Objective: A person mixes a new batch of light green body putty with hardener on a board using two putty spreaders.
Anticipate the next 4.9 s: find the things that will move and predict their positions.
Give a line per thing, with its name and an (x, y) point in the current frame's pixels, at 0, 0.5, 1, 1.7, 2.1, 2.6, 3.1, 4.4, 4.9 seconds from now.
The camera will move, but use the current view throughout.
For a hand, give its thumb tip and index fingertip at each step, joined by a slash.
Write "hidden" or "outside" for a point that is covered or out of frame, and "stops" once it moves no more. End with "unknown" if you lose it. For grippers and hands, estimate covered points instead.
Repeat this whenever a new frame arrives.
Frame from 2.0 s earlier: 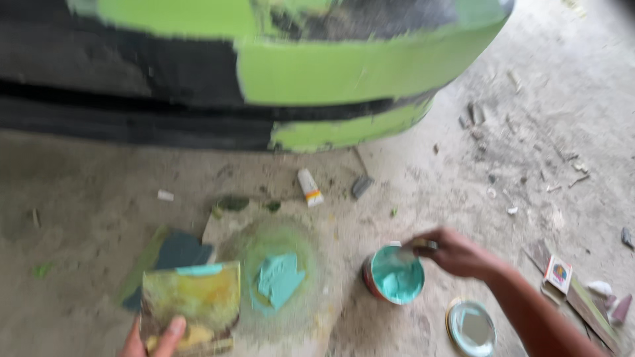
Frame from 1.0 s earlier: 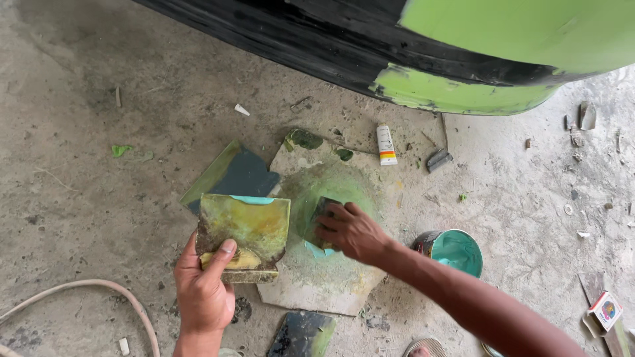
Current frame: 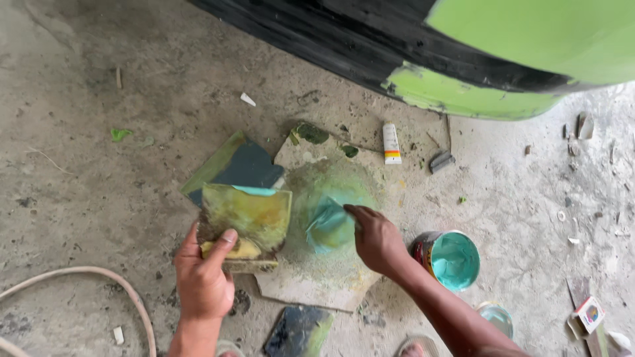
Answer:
wide yellow-stained putty spreader: (244, 226) (242, 222) (268, 225) (256, 228) (233, 229) (234, 227) (248, 222) (327, 246) (378, 260)
smaller dark putty spreader: (332, 220) (415, 255) (452, 269) (423, 230) (354, 252) (319, 216) (335, 227) (406, 224) (438, 249)
left hand: (231, 240)/(226, 219) (226, 257)/(236, 237) (260, 236)/(246, 211) (247, 242)/(235, 216) (221, 243)/(212, 219) (222, 241)/(217, 226) (237, 236)/(230, 214) (314, 260)/(315, 238) (360, 265)/(357, 230)
right hand: (363, 228)/(347, 210) (440, 286)/(406, 257) (459, 280)/(449, 282) (445, 241)/(418, 231) (366, 280)/(346, 261) (338, 239)/(324, 237) (354, 234)/(349, 239) (430, 236)/(415, 219) (440, 259)/(424, 249)

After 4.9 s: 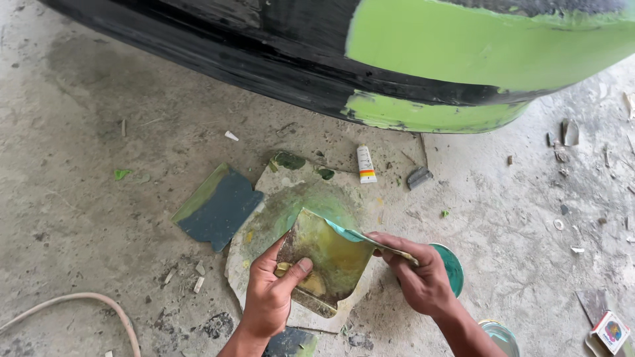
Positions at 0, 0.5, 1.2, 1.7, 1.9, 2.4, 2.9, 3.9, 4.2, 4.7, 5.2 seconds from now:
wide yellow-stained putty spreader: (327, 260) (306, 246) (318, 265) (325, 259) (328, 258) (327, 260) (328, 263) (318, 261) (330, 261) (316, 247) (369, 264)
smaller dark putty spreader: (387, 248) (387, 241) (404, 239) (408, 241) (394, 260) (388, 263) (390, 258) (408, 256) (411, 250) (413, 240) (426, 279)
left hand: (309, 264)/(309, 234) (292, 257)/(289, 232) (306, 271)/(310, 252) (310, 267)/(316, 248) (310, 262)/(315, 237) (310, 265)/(316, 240) (314, 266)/(317, 241) (301, 264)/(304, 238) (312, 268)/(319, 256) (297, 251)/(302, 224) (355, 269)/(364, 237)
right hand: (390, 258)/(374, 249) (397, 255)/(392, 261) (419, 254)/(414, 249) (423, 258)/(420, 247) (398, 275)/(388, 260) (392, 276)/(376, 266) (395, 274)/(380, 262) (420, 276)/(409, 263) (426, 267)/(423, 263) (424, 250)/(426, 234) (409, 264)/(396, 247)

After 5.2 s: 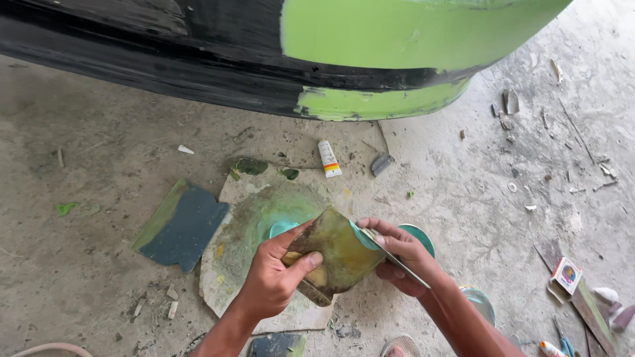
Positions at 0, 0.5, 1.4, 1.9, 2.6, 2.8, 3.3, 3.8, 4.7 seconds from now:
wide yellow-stained putty spreader: (333, 254) (328, 260) (277, 293) (286, 298) (282, 237) (292, 241) (315, 269) (208, 252) (316, 322)
smaller dark putty spreader: (393, 258) (363, 222) (313, 218) (320, 221) (372, 218) (363, 218) (343, 233) (314, 243) (317, 281)
left hand: (320, 261)/(325, 228) (312, 270)/(310, 238) (288, 264)/(299, 299) (301, 283)/(305, 301) (275, 256)/(270, 237) (287, 264)/(279, 245) (317, 279)/(308, 246) (211, 269)/(200, 253) (303, 334)/(303, 317)
right hand: (375, 246)/(362, 232) (364, 215)/(366, 203) (320, 217)/(321, 199) (322, 223)/(324, 210) (381, 222)/(389, 207) (368, 222)/(371, 213) (346, 234)/(348, 226) (325, 259)/(312, 253) (339, 297)/(325, 294)

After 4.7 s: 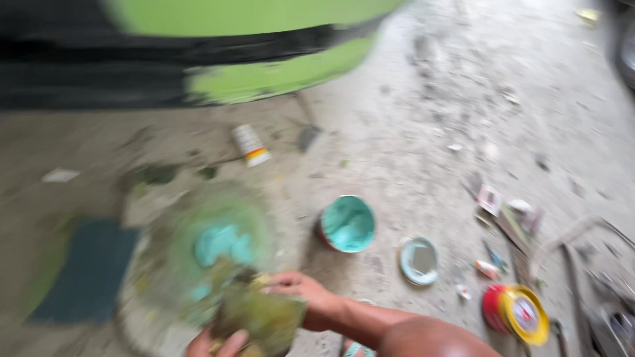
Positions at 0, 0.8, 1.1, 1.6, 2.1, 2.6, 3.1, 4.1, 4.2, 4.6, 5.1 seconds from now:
wide yellow-stained putty spreader: (258, 319) (106, 277) (101, 311) (157, 317) (198, 324) (207, 311) (137, 311) (145, 311) (147, 313) (147, 313) (195, 292)
smaller dark putty spreader: (238, 288) (81, 229) (34, 294) (98, 293) (148, 290) (259, 241) (269, 255) (248, 227) (251, 233) (248, 239) (236, 250)
round yellow can lid with metal underside: (420, 261) (418, 239) (422, 224) (340, 204) (340, 206) (345, 203) stops
left hand: (247, 339)/(244, 319) (98, 304)/(92, 290) (89, 337)/(73, 316) (139, 338)/(136, 316) (177, 340)/(187, 317) (199, 332)/(207, 319) (123, 340)/(116, 319) (133, 336)/(126, 316) (133, 335)/(127, 315) (136, 336)/(129, 314) (182, 309)/(182, 281)
right hand: (266, 294)/(252, 295) (435, 243)/(437, 249) (442, 224)/(445, 215) (336, 234)/(332, 233) (313, 261)/(307, 227) (274, 260)/(260, 243) (287, 271)/(271, 259) (255, 257)/(235, 247) (257, 261)/(234, 251) (257, 264)/(236, 258) (263, 262)/(245, 254)

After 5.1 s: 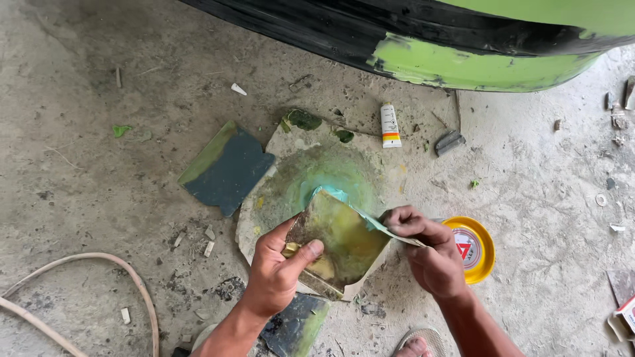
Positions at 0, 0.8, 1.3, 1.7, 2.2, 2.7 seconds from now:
wide yellow-stained putty spreader: (335, 243) (332, 240) (332, 247) (321, 235) (330, 240) (329, 238)
smaller dark putty spreader: (389, 230) (421, 229) (409, 241) (424, 230) (442, 222) (436, 220)
left hand: (321, 250)/(329, 226) (314, 245)/(320, 227) (312, 251)/(317, 232) (303, 247)/(300, 229) (315, 259)/(306, 227) (317, 257)/(308, 224)
right hand: (407, 257)/(398, 239) (453, 247)/(436, 231) (417, 265)/(404, 253) (450, 248)/(438, 223) (421, 263)/(409, 246) (419, 262)/(400, 247)

